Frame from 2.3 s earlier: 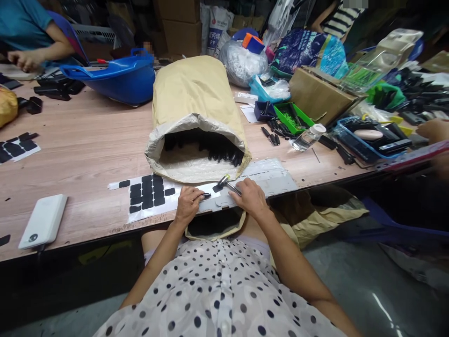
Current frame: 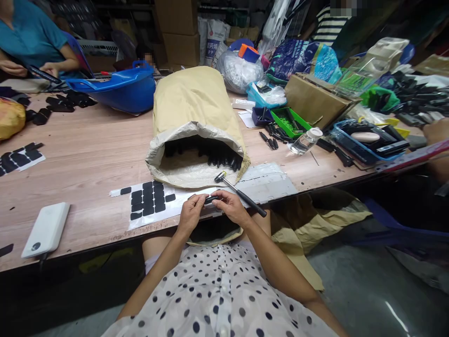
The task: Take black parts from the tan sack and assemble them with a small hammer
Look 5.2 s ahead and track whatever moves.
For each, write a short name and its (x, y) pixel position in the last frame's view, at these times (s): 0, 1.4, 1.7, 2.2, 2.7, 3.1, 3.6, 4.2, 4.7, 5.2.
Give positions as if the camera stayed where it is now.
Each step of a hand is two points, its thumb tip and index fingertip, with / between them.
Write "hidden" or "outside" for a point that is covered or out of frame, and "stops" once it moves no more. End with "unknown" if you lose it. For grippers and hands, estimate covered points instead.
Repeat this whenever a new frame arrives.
long black plastic part: hidden hidden hidden hidden hidden hidden hidden hidden (203, 185) (204, 195)
left hand: (206, 195)/(209, 198) (208, 205)/(207, 199) (209, 207)/(205, 194) (210, 208)/(205, 194) (209, 210)/(206, 195) (210, 205)/(209, 200) (211, 233)/(214, 227) (208, 156)/(208, 153) (203, 188)/(206, 182) (205, 196)/(206, 192)
right hand: (210, 201)/(207, 197) (212, 205)/(209, 196) (212, 205)/(209, 196) (212, 204)/(209, 195) (211, 204)/(208, 199) (211, 205)/(207, 198) (232, 191)/(230, 185) (229, 190)/(229, 187) (230, 190)/(229, 187) (233, 195)/(230, 192)

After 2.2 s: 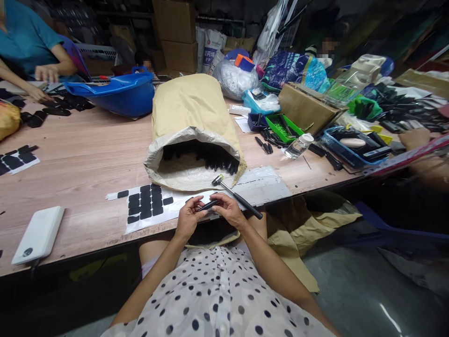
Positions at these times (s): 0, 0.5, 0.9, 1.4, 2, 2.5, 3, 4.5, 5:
long black plastic part: hidden hidden hidden hidden hidden (200, 189) (202, 198) stops
left hand: (208, 211)/(203, 197) (207, 213)/(204, 198) (208, 208)/(207, 204) (209, 237)/(211, 231) (205, 160)/(206, 157) (201, 191)/(204, 185) (203, 200)/(204, 195) stops
right hand: (210, 207)/(207, 198) (209, 207)/(206, 202) (209, 208)/(205, 201) (229, 194)/(228, 189) (226, 193)/(226, 191) (227, 193)/(227, 190) (231, 198)/(228, 195) (232, 191)/(225, 184) (230, 192)/(224, 186)

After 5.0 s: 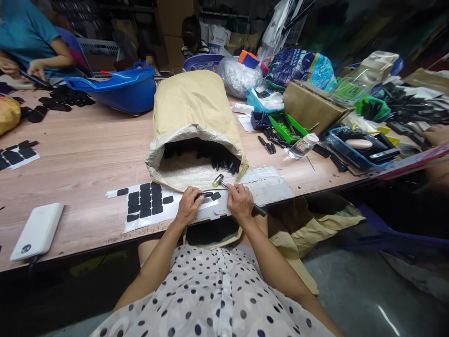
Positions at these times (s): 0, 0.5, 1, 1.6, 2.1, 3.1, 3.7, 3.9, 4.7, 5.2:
small hammer with black handle: (240, 197) (240, 197) (240, 196) (238, 197) (240, 197) (232, 210) (241, 195) stops
long black plastic part: hidden hidden hidden (206, 168) (205, 196) (205, 197) (205, 189) (204, 190) hidden hidden
left hand: (202, 196)/(205, 195) (212, 237)/(217, 235) (215, 169)/(217, 171) (204, 174)/(203, 175) (204, 200)/(205, 197) (205, 200)/(207, 195) (198, 191)/(200, 200) (197, 191)/(199, 202) (207, 237)/(208, 241) (228, 159)/(221, 159)
right hand: (232, 192)/(226, 185) (231, 192)/(225, 184) (230, 192)/(224, 185) (229, 194)/(223, 185) (230, 190)/(225, 184) (224, 205)/(213, 195) (231, 189)/(224, 183) (229, 190)/(225, 184) stops

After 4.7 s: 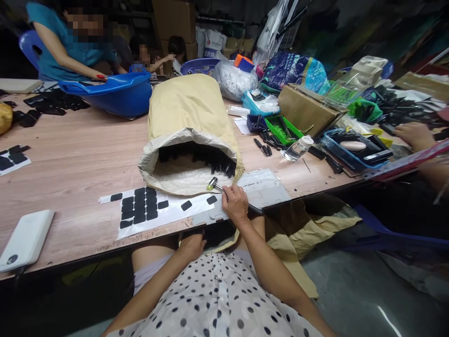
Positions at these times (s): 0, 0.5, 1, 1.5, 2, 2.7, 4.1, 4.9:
small hammer with black handle: (234, 198) (236, 199) (235, 198) (235, 198) (235, 197) (233, 217) (235, 194) (235, 195)
long black plastic part: hidden hidden (209, 170) (197, 192) (204, 201) (203, 202) hidden hidden
left hand: (204, 242)/(205, 246) (224, 162)/(217, 162) (209, 162)/(210, 170) (201, 188)/(202, 190) (200, 204)/(203, 201) (202, 204)/(204, 201) (208, 240)/(211, 233) (194, 164)/(193, 161)
right hand: (224, 193)/(221, 188) (223, 193)/(220, 189) (223, 192)/(220, 188) (224, 192)/(221, 188) (224, 191)/(221, 188) (223, 210)/(212, 202) (224, 189)/(221, 185) (223, 190)/(221, 187)

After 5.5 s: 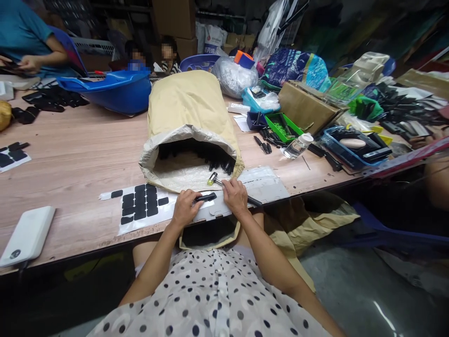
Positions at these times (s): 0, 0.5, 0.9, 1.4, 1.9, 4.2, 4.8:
small hammer with black handle: (236, 192) (234, 207) (233, 212) (236, 193) (238, 188) (237, 197) (237, 192)
pile of black plastic parts: (197, 153) (197, 153) (197, 153) (197, 153) (197, 153) hidden (200, 163)
right hand: (224, 186)/(220, 181) (224, 198)/(215, 189) (222, 204)/(212, 195) (226, 186)/(220, 180) (228, 183)/(223, 178) (226, 191)/(221, 184) (226, 188)/(222, 181)

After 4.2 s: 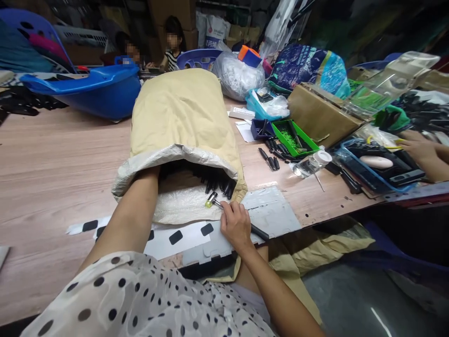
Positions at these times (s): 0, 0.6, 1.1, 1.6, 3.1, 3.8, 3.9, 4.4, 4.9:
small hammer with black handle: (238, 219) (238, 213) (237, 209) (237, 209) (237, 208) (239, 248) (238, 247) (234, 246) (245, 219)
pile of black plastic parts: hidden (197, 175) (193, 179) (193, 182) (189, 184) stops
right hand: (225, 212)/(219, 203) (226, 207)/(221, 199) (224, 204)/(221, 197) (225, 203)/(221, 196) (225, 200)/(219, 192) (227, 234)/(216, 220) (226, 233)/(215, 220) (220, 234)/(210, 220) (232, 211)/(227, 203)

